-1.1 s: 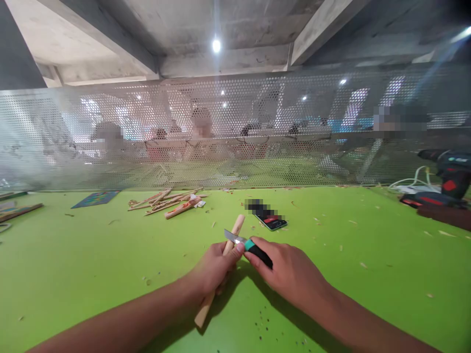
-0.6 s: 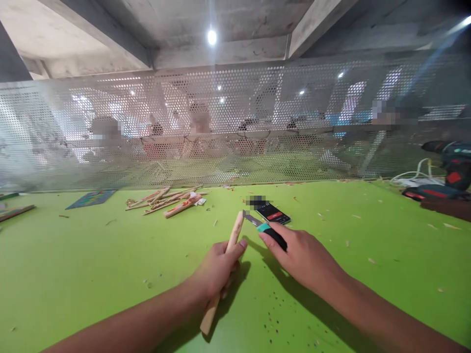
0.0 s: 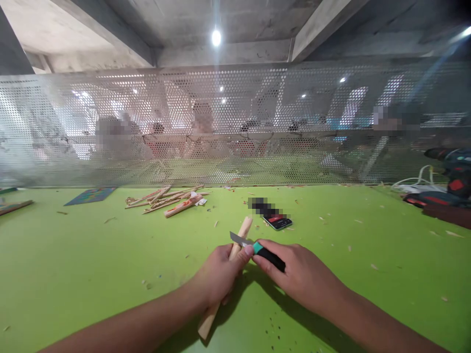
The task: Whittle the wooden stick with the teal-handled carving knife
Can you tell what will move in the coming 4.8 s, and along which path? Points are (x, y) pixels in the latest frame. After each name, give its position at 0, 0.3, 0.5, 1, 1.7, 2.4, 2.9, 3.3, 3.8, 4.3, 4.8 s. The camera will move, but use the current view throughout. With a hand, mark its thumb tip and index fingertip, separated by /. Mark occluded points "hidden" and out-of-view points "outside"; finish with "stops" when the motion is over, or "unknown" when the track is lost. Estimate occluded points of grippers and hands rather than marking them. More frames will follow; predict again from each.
teal and black carving knife: (258, 248) (258, 249) (261, 237) (258, 250) (261, 238) (257, 251) (267, 232) (263, 238) (258, 248) (262, 237) (261, 242)
right hand: (257, 255)/(257, 258) (258, 256)/(258, 254) (261, 245)/(262, 243) (257, 258)/(259, 265) (262, 245)/(262, 251) (255, 258)/(257, 260) (265, 241)/(266, 244) (262, 244)/(265, 250) (257, 256)/(261, 264) (264, 242)/(265, 246) (260, 250)/(264, 258)

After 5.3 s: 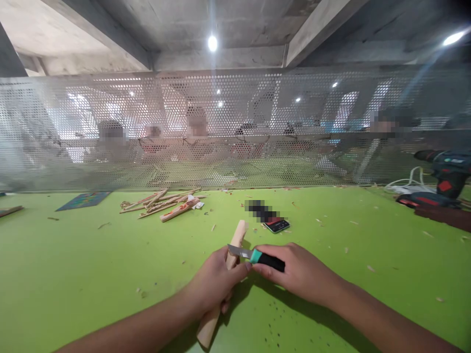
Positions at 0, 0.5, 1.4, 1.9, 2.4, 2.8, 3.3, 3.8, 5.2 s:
thick pale wooden stick: (224, 281) (226, 282) (225, 287) (227, 289) (224, 289) (225, 287) (222, 280) (231, 289) (228, 289)
teal and black carving knife: (256, 256) (268, 233) (299, 208) (267, 231) (257, 261) (257, 255) (249, 248) (266, 231) (287, 214)
left hand: (250, 263)/(243, 264) (249, 261)/(241, 268) (250, 263)/(242, 273) (253, 270)/(245, 281) (251, 265)/(242, 273) (245, 262)/(240, 271) (243, 259)/(240, 269) (243, 254)/(246, 267) (255, 258)/(241, 279)
right hand: (254, 267)/(261, 273) (266, 239)/(266, 237) (286, 212)/(286, 213) (265, 240)/(266, 238) (252, 274)/(262, 279) (252, 266)/(260, 264) (254, 243)/(262, 243) (260, 239)/(263, 240) (276, 223)/(277, 223)

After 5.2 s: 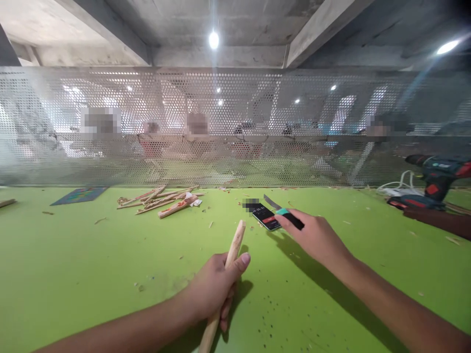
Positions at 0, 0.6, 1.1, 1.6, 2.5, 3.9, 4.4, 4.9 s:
thick pale wooden stick: (224, 283) (223, 277) (222, 279) (225, 287) (221, 283) (214, 297) (216, 295) (191, 320)
teal and black carving knife: (283, 213) (259, 239) (255, 249) (291, 207) (261, 233) (256, 241) (256, 244) (282, 287)
left hand: (251, 254)/(236, 274) (243, 263)/(245, 250) (251, 250)/(240, 267) (255, 260)/(236, 282) (253, 264)/(234, 282) (237, 244)/(244, 272) (232, 244)/(237, 265) (178, 339)/(181, 310)
right hand: (272, 221)/(273, 221) (255, 246)/(260, 251) (251, 259)/(261, 266) (278, 215)/(277, 217) (265, 234)/(270, 238) (252, 249)/(263, 261) (253, 256)/(253, 257) (268, 311)/(265, 306)

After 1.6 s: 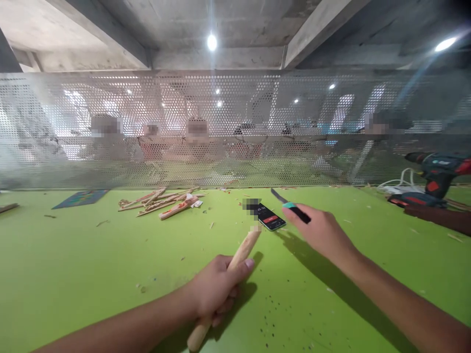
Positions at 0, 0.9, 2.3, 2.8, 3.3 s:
thick pale wooden stick: (225, 286) (221, 283) (215, 297) (216, 295) (191, 320)
teal and black carving knife: (289, 206) (261, 233) (255, 240) (255, 243) (282, 285)
left hand: (255, 259)/(236, 282) (252, 263)/(235, 282) (237, 244)/(244, 271) (232, 244)/(237, 264) (179, 339)/(181, 311)
right hand: (277, 214)/(276, 216) (265, 233)/(269, 237) (252, 248)/(263, 259) (252, 255)/(253, 256) (268, 309)/(265, 304)

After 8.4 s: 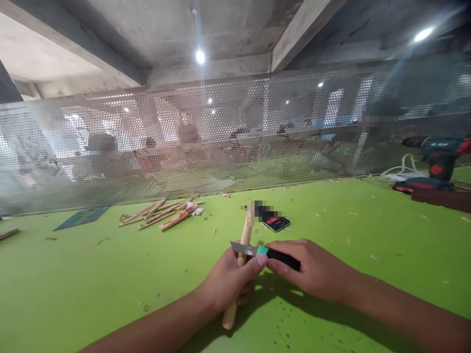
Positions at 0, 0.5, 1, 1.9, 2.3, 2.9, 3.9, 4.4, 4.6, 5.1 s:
thick pale wooden stick: (241, 263) (240, 270) (240, 269) (281, 279) (285, 275) (286, 275) (282, 287) (252, 250) (256, 245) (246, 236)
teal and black carving knife: (263, 252) (264, 254) (285, 208) (289, 217) (294, 215) (294, 215) (287, 218) (273, 234) (276, 229) (271, 240)
left hand: (269, 255)/(253, 261) (267, 257)/(252, 266) (243, 243)/(253, 260) (271, 271)/(272, 289) (271, 281)/(275, 288) (276, 293)/(279, 296) (284, 297)/(279, 291) (248, 251)/(255, 246) (250, 247)/(235, 232) (267, 253)/(272, 255)
right hand: (266, 266)/(275, 272) (265, 264)/(279, 273) (282, 216)/(290, 226) (278, 227)/(283, 237) (280, 224)/(283, 233) (277, 224)/(281, 233) (277, 224)/(278, 237) (265, 259)/(281, 267) (265, 249)/(279, 264) (261, 269)/(273, 270)

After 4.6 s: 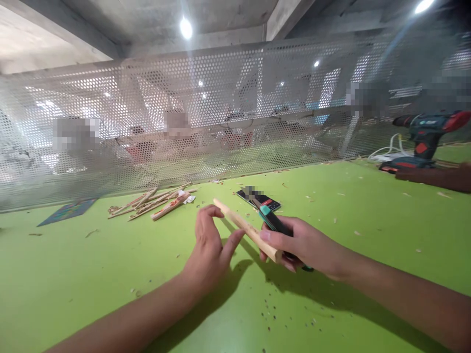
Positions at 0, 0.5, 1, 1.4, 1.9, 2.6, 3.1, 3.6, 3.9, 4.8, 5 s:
thick pale wooden stick: (246, 228) (236, 221) (233, 222) (240, 225) (241, 227) (235, 222) (233, 226) (235, 228) stops
teal and black carving knife: (265, 212) (260, 223) (260, 223) (258, 233) (261, 231) (259, 228) (257, 236) (256, 250) (255, 247) (256, 241) (257, 232)
left hand: (240, 231)/(225, 217) (256, 236)/(262, 237) (253, 233)/(256, 240) (256, 236)/(256, 246) (254, 236)/(258, 247) (247, 249)/(244, 245) (263, 248)/(247, 245) (265, 260)/(242, 244) (262, 245)/(243, 249) (261, 241)/(242, 256) (254, 232)/(242, 248)
right hand: (254, 232)/(267, 244) (250, 251)/(262, 251) (255, 241)/(261, 245) (254, 252)/(245, 246) (256, 252)/(247, 246) (258, 241)/(267, 243) (256, 248)/(254, 241) (255, 264)/(268, 264) (255, 258)/(260, 254) (255, 255)/(260, 253) (256, 241)/(261, 242)

